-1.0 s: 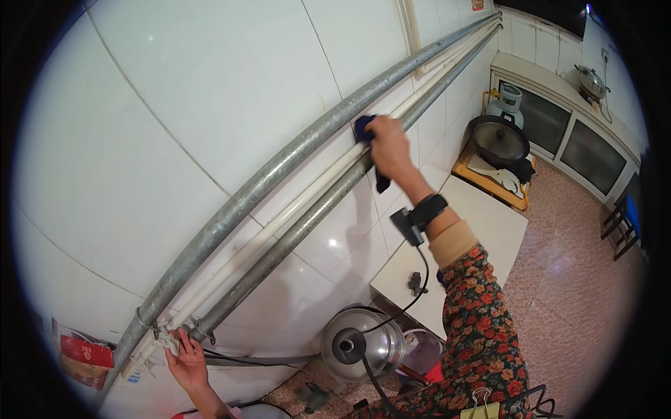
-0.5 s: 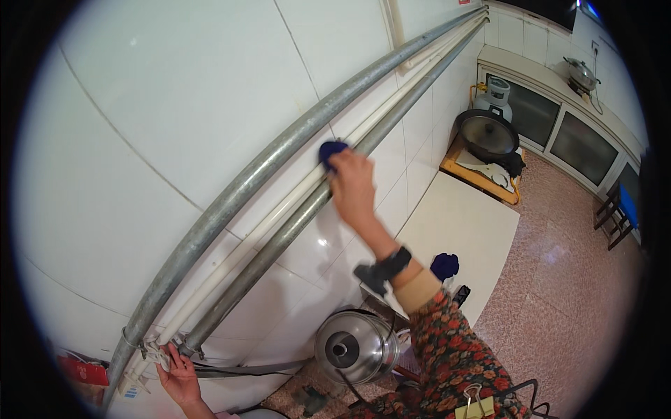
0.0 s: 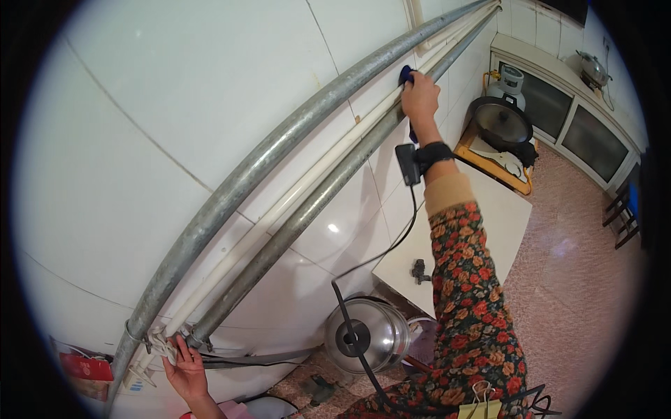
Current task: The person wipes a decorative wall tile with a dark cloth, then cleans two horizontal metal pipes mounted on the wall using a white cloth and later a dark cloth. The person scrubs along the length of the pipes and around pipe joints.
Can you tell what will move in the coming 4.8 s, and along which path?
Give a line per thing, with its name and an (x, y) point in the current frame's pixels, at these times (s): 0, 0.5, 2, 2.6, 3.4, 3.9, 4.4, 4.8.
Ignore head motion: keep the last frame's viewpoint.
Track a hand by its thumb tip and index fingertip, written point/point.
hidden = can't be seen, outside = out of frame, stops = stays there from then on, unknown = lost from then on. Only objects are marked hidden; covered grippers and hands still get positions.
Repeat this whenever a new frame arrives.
dark navy cloth: (406, 78) (409, 88) (303, 223) (263, 250) (271, 259) (221, 313) (235, 295) (244, 346)
crumpled white wipe: (163, 347) (163, 348) (186, 369) (225, 385) (232, 401) (221, 379) (234, 396) (244, 402)
left hand: (160, 354)/(164, 339) (161, 355)/(164, 339) (183, 375)/(188, 364) (221, 387)/(226, 383) (226, 406)/(229, 398) (220, 386)/(222, 378) (232, 400)/(235, 395) (240, 408)/(245, 402)
right hand: (406, 85)/(410, 76) (415, 97)/(414, 82) (303, 217)/(290, 197) (272, 264)/(258, 247) (267, 253)/(262, 223) (229, 304)/(208, 301) (230, 288)/(215, 271) (245, 337)/(226, 333)

